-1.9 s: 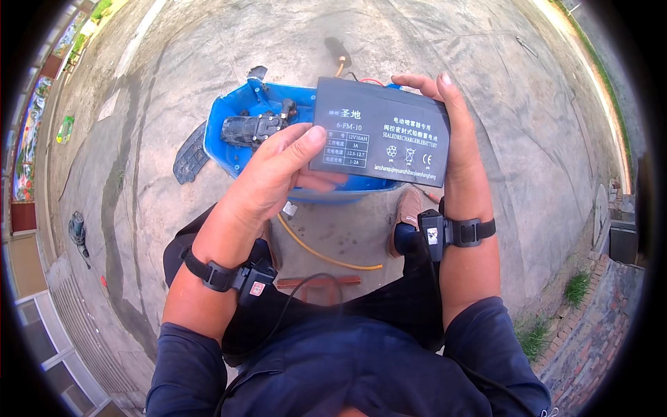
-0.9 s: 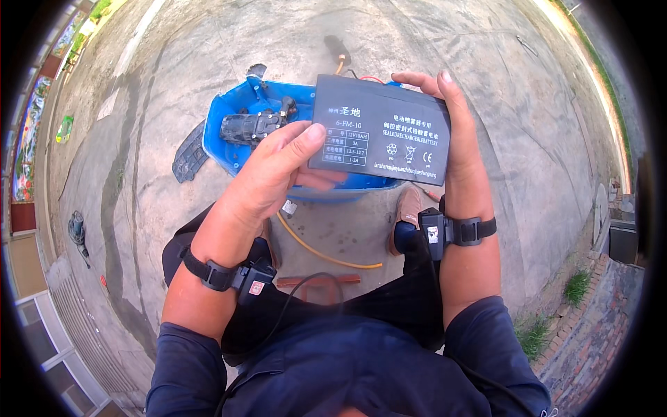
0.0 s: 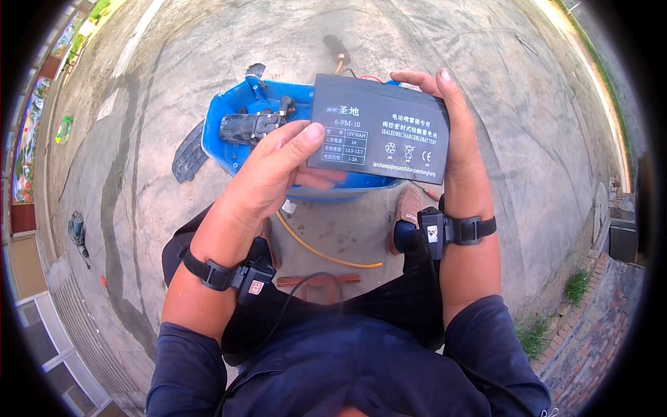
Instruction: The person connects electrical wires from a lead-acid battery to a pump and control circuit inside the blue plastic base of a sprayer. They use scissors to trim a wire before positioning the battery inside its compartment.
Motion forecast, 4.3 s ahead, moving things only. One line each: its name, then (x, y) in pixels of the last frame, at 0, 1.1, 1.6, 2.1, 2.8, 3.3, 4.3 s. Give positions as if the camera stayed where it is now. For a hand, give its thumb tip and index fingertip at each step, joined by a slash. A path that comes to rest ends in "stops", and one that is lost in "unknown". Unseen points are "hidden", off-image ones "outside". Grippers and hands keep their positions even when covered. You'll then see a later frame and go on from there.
black lead-acid battery: (379, 128) (379, 134) (423, 223) (418, 271) (390, 245) (382, 242) (376, 264)
red battery wire: (370, 76) (370, 76) (370, 76) (370, 76) (370, 76) (370, 76) (388, 201)
left hand: (314, 118)/(336, 134) (332, 112)/(344, 104) (409, 219)/(401, 164) (392, 280)/(392, 232) (365, 266)/(377, 222) (363, 264)/(372, 222) (376, 242)/(383, 240)
right hand: (443, 69)/(395, 79) (440, 98)/(415, 78) (465, 246)/(466, 170) (442, 290)/(443, 232) (403, 275)/(403, 230) (389, 272)/(394, 228) (402, 276)/(392, 243)

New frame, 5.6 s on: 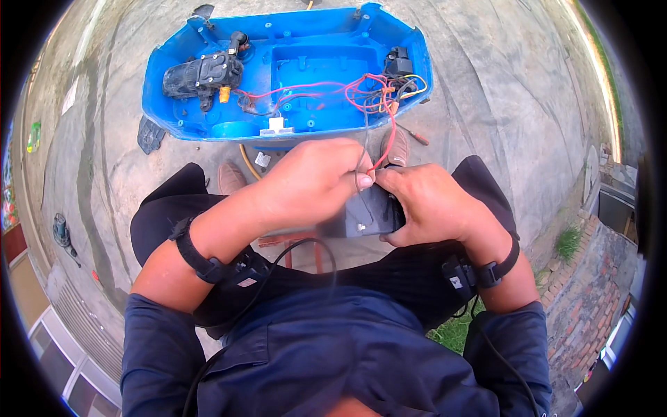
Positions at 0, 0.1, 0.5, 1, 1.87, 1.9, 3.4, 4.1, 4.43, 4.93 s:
red battery wire: (389, 146) (388, 146) (389, 143) (383, 137) (383, 132) (383, 132) (402, 136) (398, 136) stops
left hand: (361, 177)/(363, 179) (361, 176)/(363, 178) (362, 174)/(361, 174) (364, 170)/(361, 169) (368, 159)/(367, 162) (369, 158)/(369, 160) (384, 168)/(389, 172) (384, 167)/(384, 173) stops
right hand: (392, 229)/(383, 190) (392, 229)/(381, 189) (391, 229)/(380, 189) (392, 226)/(379, 181) (397, 217)/(379, 175) (397, 216)/(381, 175) (400, 223)/(384, 185) (399, 222)/(381, 184) stops

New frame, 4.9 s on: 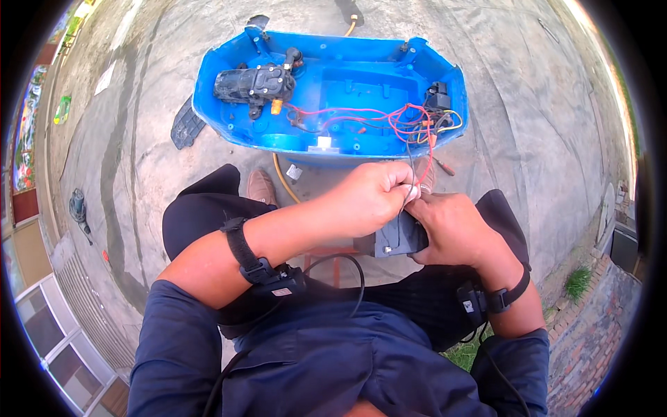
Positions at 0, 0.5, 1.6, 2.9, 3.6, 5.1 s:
black lead-acid battery: (394, 237) (393, 236) (394, 235) (388, 221) (409, 223) (374, 224)
white-handled scissors: hidden hidden hidden (199, 202) (199, 202) (222, 195)
red battery wire: (429, 164) (429, 163) (429, 163) (420, 175) stops
left hand: (413, 193)/(413, 199) (412, 193)/(412, 199) (412, 192)/(412, 198) (162, 170)/(167, 165) (228, 220)/(223, 212) (230, 204)/(223, 197)
right hand: (421, 248)/(407, 208) (420, 248)/(406, 208) (420, 247)/(406, 207) (417, 244)/(404, 199) (435, 254)/(423, 195) (383, 251)/(398, 206)

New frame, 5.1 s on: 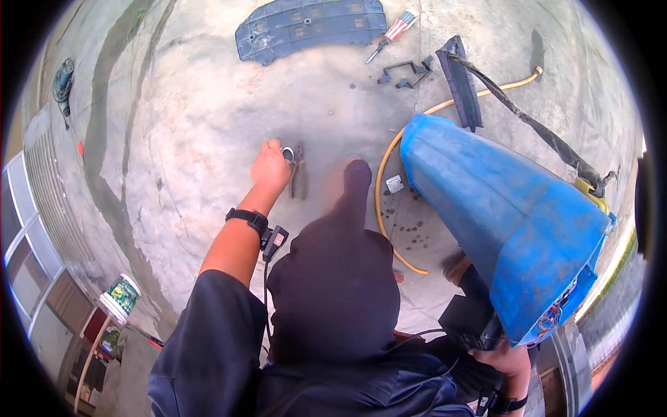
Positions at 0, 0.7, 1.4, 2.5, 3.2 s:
white-handled scissors: (288, 158) (265, 165) (245, 205) (453, 402) (415, 406)
left hand: (284, 162)/(277, 148) (254, 157)/(250, 148) (200, 228)/(218, 201) (417, 390)/(428, 384) (377, 398)/(389, 382)
right hand: (472, 356)/(490, 318) (468, 353)/(491, 310) (468, 345)/(485, 318) (475, 335)/(491, 316) (473, 335)/(493, 309)

